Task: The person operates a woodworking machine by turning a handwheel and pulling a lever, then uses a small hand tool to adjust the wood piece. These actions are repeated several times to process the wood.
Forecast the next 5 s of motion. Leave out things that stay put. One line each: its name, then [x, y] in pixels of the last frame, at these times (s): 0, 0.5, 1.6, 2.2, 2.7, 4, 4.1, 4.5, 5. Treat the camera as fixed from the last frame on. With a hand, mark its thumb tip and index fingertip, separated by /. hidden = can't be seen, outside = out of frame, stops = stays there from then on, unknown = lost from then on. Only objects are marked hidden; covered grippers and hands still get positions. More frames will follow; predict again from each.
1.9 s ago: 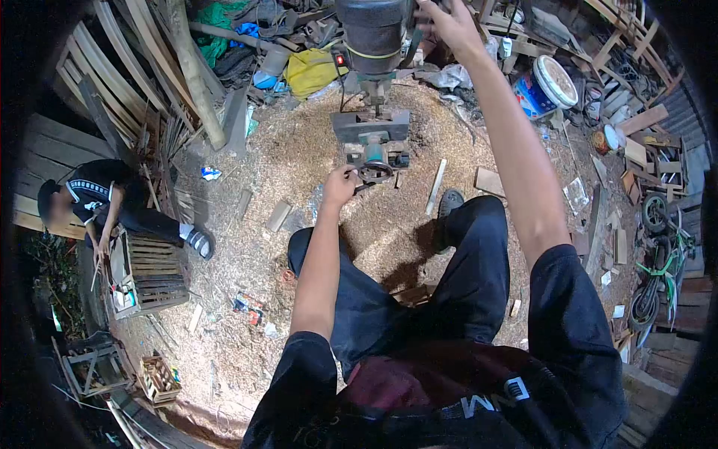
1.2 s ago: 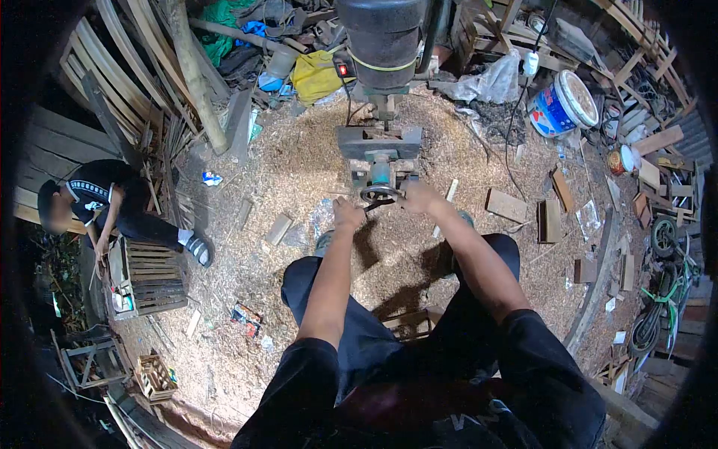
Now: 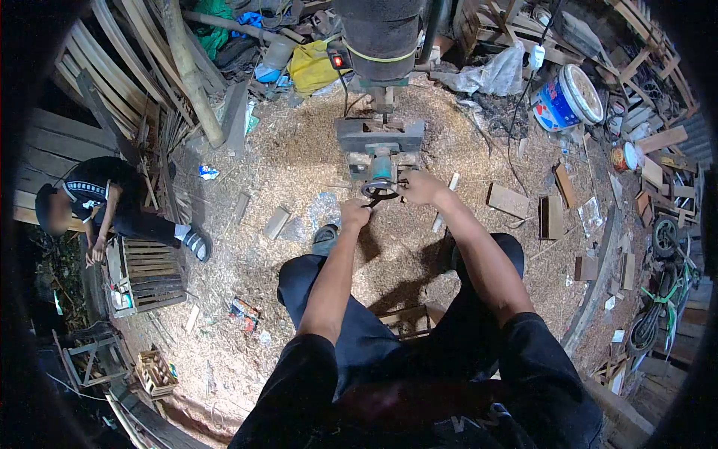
long green lever with black grip: [432, 22] [432, 22] outside [452, 87] [435, 98] [433, 124] [432, 127] [429, 123] [435, 66]
left hand: [370, 209]/[367, 204] [377, 210]/[371, 209] [379, 25]/[365, 4] [376, 161]/[378, 144] [365, 186]/[370, 174] [372, 186]/[376, 179] [373, 187]/[378, 179] [371, 187]/[375, 181] [356, 194]/[357, 186]
right hand: [397, 190]/[402, 182] [395, 190]/[404, 183] outside [476, 102]/[459, 124] [425, 116]/[440, 114] [427, 187]/[449, 160] [425, 192]/[446, 164] [424, 198]/[446, 168] [450, 69]/[445, 53]

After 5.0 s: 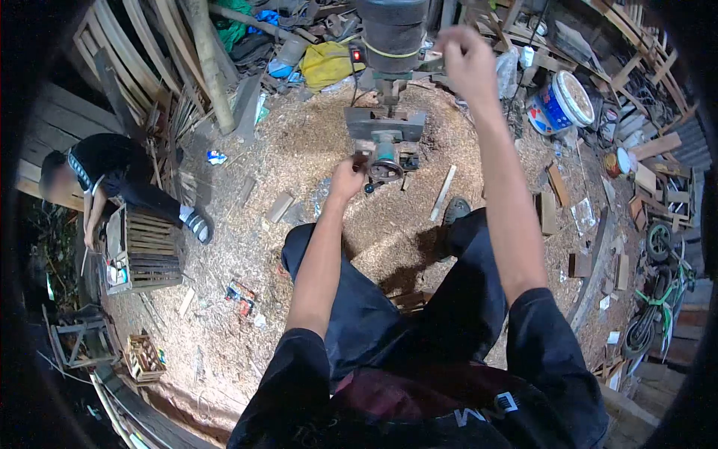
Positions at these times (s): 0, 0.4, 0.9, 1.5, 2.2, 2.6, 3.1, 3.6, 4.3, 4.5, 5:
long green lever with black grip: [435, 54] [438, 32] [436, 34] [436, 34] [436, 34] [436, 34] [436, 25] [440, 55] [440, 76] stops
metal lever with black ball knob: [371, 185] [371, 185] [381, 186] [384, 186] stops
left hand: [363, 165]/[364, 159] [353, 164]/[353, 162] [377, 187]/[377, 191] [384, 184]/[383, 188] [380, 179]/[375, 183] [387, 158]/[390, 159] [378, 139]/[384, 140] [388, 142]/[392, 144] [392, 140]/[394, 142] [393, 139]/[396, 142] [386, 133]/[391, 132]
right hand: [446, 46]/[442, 36] [445, 34]/[453, 18] [406, 162]/[408, 159] [415, 166]/[418, 162] [418, 166]/[422, 160] [423, 124]/[431, 122] outside [459, 34]/[452, 52] [456, 76]/[452, 90] [455, 82]/[451, 96] [455, 94]/[450, 103]

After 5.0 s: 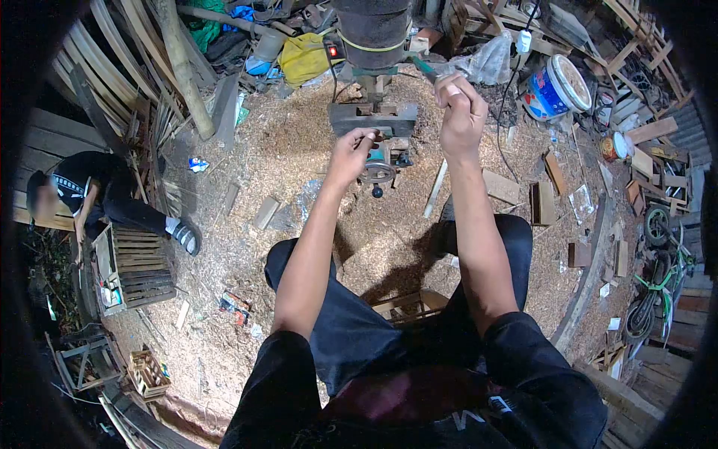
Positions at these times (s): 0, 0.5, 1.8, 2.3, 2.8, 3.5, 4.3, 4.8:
long green lever with black grip: [430, 73] [429, 76] [426, 95] [424, 97] [421, 106] [425, 14] stops
left hand: [371, 134]/[376, 133] [370, 138]/[375, 136] [360, 150]/[366, 149] [365, 161]/[370, 158] [381, 148]/[386, 147] [354, 155]/[356, 153] [353, 165]/[349, 176] [358, 166]/[350, 177]
right hand: [452, 91]/[446, 103] [450, 100]/[445, 112] [438, 123]/[429, 140] [420, 148]/[431, 139] [422, 155]/[430, 147] outside [381, 195]/[384, 196] [383, 197]/[386, 197]

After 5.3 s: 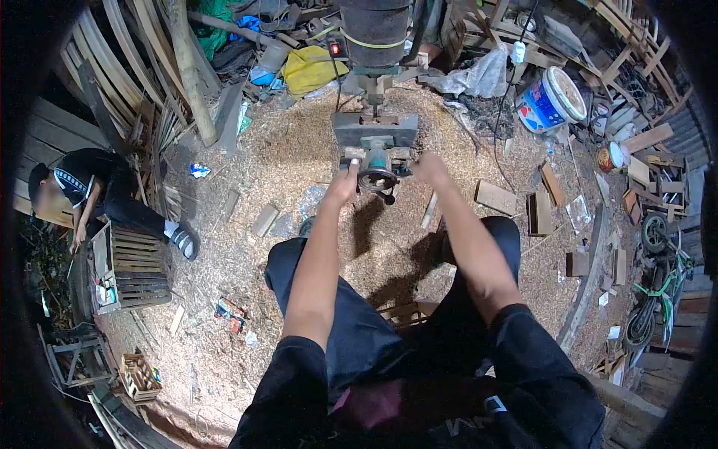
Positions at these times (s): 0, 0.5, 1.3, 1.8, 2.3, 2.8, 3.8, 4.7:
long green lever with black grip: [421, 28] [427, 1] [432, 59] [434, 67] [431, 81] [430, 89] [419, 86] [421, 113]
left hand: [355, 162]/[354, 172] [353, 11]/outside [355, 113]/[358, 100] [366, 136]/[369, 123] [363, 144]/[366, 133] [367, 146]/[369, 135] [365, 156]/[366, 145] [362, 153]/[363, 143]
right hand: [410, 164]/[420, 166] outside [450, 26]/[446, 55] [441, 50]/[442, 74] [443, 79]/[442, 99] [445, 98]/[442, 114] [406, 104]/[421, 108] [421, 156]/[430, 137]

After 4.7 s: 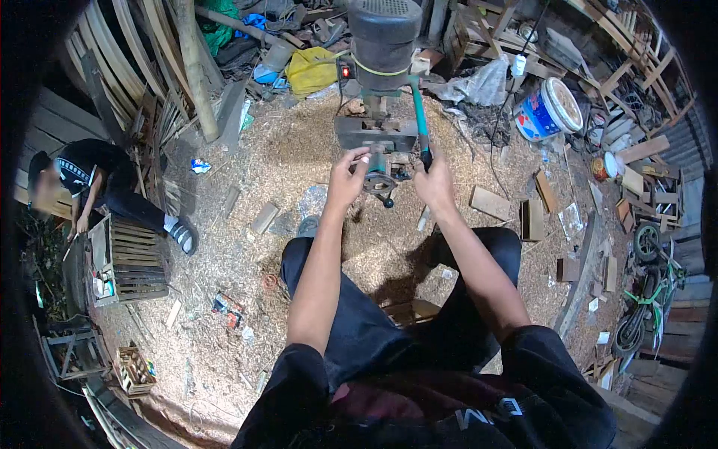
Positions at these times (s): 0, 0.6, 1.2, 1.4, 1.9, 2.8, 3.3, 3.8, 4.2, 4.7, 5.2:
long green lever with black grip: [422, 121] [436, 41] [427, 39] [427, 39] [427, 39] [433, 20] [434, 68] [419, 57] [418, 73] [421, 85] [427, 103]
left hand: [366, 159]/[367, 150] [360, 165]/[360, 157] [361, 198]/[358, 172] [361, 200]/[359, 172] [361, 202]/[361, 173] [360, 101]/[364, 86] [365, 150]/[369, 139] [352, 197]/[357, 188] [355, 201]/[359, 191] [357, 189]/[361, 178] [362, 188]/[365, 179]
right hand: [421, 165]/[431, 146] [458, 8]/[461, 5] [379, 198]/[387, 199] [390, 204]/[393, 205] [395, 201]/[401, 205] outside [456, 48]/[449, 70] [421, 54]/[437, 63] [433, 86]/[428, 82] [433, 106]/[432, 98] [429, 126]/[439, 123]

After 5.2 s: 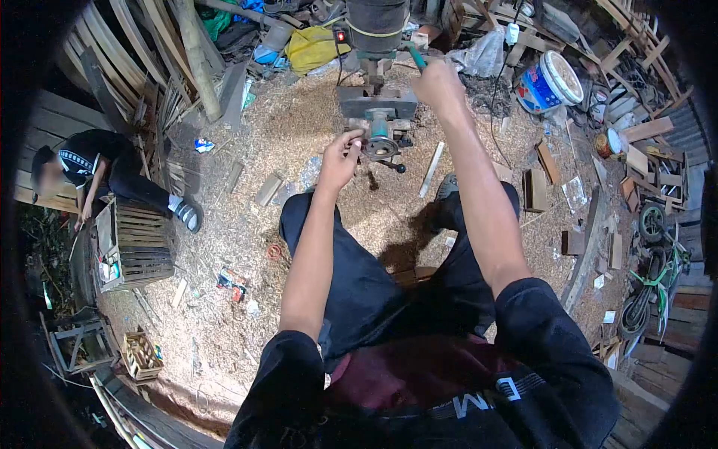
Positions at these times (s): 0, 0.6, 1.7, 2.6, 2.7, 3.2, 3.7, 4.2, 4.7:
long green lever with black grip: [420, 63] [415, 82] [416, 5] [416, 5] [416, 5] outside outside [440, 19] [431, 25]
left hand: [359, 142]/[362, 134] [363, 127]/[367, 118] [353, 156]/[358, 136] [363, 157]/[365, 138] [361, 139]/[362, 125] outside outside [371, 50]/[371, 35] [365, 65]/[366, 53]
right hand: [421, 79]/[430, 77] [416, 114]/[425, 104] [414, 107]/[420, 111] [409, 155]/[417, 160] [415, 134]/[423, 139] outside outside outside/[437, 17] [430, 16]/[429, 36]

